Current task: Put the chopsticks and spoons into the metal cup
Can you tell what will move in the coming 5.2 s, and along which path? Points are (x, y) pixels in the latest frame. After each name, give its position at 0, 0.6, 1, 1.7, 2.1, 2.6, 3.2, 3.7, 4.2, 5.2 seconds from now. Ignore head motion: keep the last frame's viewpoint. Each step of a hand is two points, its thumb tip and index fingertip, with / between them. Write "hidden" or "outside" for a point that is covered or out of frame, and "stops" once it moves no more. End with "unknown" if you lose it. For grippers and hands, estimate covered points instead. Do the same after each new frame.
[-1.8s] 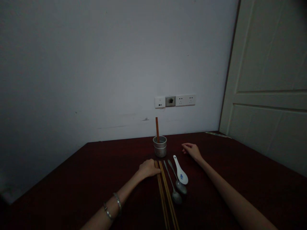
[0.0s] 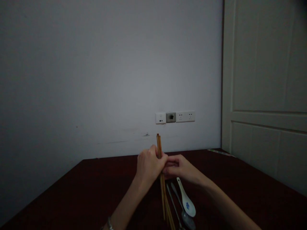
pair of light wooden chopsticks: (162, 178) (164, 178) (164, 177) (164, 178) (164, 178) (164, 178) (165, 178) (164, 179) (165, 179) (166, 183)
left hand: (161, 153)/(158, 156) (163, 151)/(162, 147) (163, 151)/(164, 150) (163, 151)/(162, 149) (164, 150)/(162, 149) (164, 151)/(163, 149) (165, 152)/(163, 149) (165, 152)/(163, 150) (166, 152)/(165, 152) (167, 159)/(169, 161)
right hand: (163, 173)/(158, 168) (163, 170)/(159, 170) (163, 171)/(159, 171) (164, 170)/(160, 173) (163, 171)/(159, 172) (163, 170)/(159, 173) (164, 170)/(159, 174) (164, 170)/(159, 173) (170, 163)/(163, 156) (165, 146)/(163, 143)

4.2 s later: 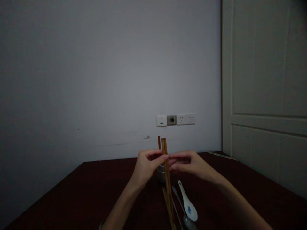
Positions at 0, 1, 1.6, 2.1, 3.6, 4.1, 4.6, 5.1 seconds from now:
pair of light wooden chopsticks: (168, 183) (169, 187) (169, 185) (168, 183) (165, 187) (166, 146) (164, 148) (164, 155)
left hand: (169, 156)/(168, 155) (170, 162)/(172, 165) (170, 163)/(173, 165) (169, 163)/(172, 163) (165, 161)/(165, 163) (142, 157)/(144, 158) (134, 167)/(136, 168) (134, 168)/(136, 168)
right hand: (173, 166)/(165, 159) (168, 149)/(165, 147) (169, 150)/(166, 149) (168, 151)/(165, 146) (163, 174)/(162, 175) (165, 139)/(166, 139) (163, 140)/(164, 141) (162, 149)/(163, 150)

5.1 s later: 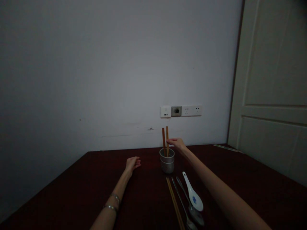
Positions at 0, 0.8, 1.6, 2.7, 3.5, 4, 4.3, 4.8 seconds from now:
pair of light wooden chopsticks: (177, 208) (177, 208) (177, 208) (177, 208) (177, 208) (177, 208) (180, 222) (174, 216)
left hand: (138, 158)/(139, 158) (138, 158)/(139, 158) (139, 158)/(139, 158) (141, 159)/(141, 159) (166, 181)/(164, 186) (176, 186)/(169, 185) (173, 185)/(168, 184) (171, 177)/(169, 182)
right hand: (166, 141)/(167, 141) (165, 142)/(166, 143) (165, 143)/(166, 143) (197, 161)/(196, 164) stops

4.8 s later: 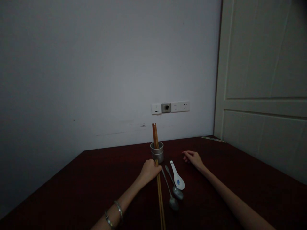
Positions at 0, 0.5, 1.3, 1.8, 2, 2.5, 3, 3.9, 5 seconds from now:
pair of light wooden chopsticks: (161, 197) (158, 174) (158, 170) stops
left hand: (159, 166)/(157, 171) (156, 143)/(154, 146) (159, 141)/(157, 135) (158, 141)/(154, 127) (158, 141)/(154, 127) (157, 141)/(153, 127) (158, 141)/(156, 132) (157, 142)/(153, 127) (158, 143)/(155, 129)
right hand: (184, 152)/(182, 154) (165, 148)/(162, 147) (157, 156)/(152, 155) (155, 158)/(151, 160) (155, 158)/(152, 161) (155, 157)/(151, 159) (155, 157)/(152, 159) stops

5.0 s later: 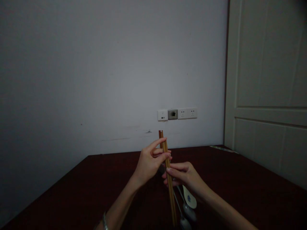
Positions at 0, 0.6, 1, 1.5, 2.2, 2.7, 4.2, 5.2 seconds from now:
pair of light wooden chopsticks: (170, 185) (170, 185) (170, 185) (170, 187) (169, 179) (170, 133) (166, 149) (166, 149)
left hand: (170, 154)/(166, 138) (170, 153)/(164, 139) (170, 153)/(164, 139) (171, 153)/(165, 140) (158, 144)/(154, 132) (142, 155)/(143, 155) (142, 160)/(143, 161) (143, 160)/(144, 161)
right hand: (168, 170)/(164, 174) (169, 170)/(163, 166) (167, 171)/(165, 169) (168, 171)/(165, 172) (166, 162)/(164, 162) (169, 127)/(169, 128) (164, 145)/(165, 145) (164, 147)/(165, 146)

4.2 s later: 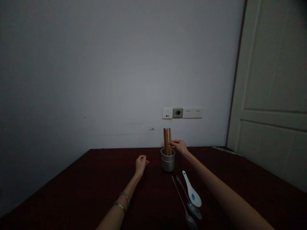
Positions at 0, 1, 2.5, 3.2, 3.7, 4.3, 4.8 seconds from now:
left hand: (146, 156)/(147, 157) (146, 156)/(147, 157) (147, 157)/(148, 158) (147, 159)/(148, 158) (147, 160)/(149, 159) (162, 171)/(163, 169) (181, 201)/(184, 199)
right hand: (169, 142)/(169, 143) (169, 144)/(169, 144) (176, 141)/(175, 143) (191, 158)/(190, 157) (191, 160)/(189, 159) (190, 160)/(188, 162) (190, 161)/(187, 162)

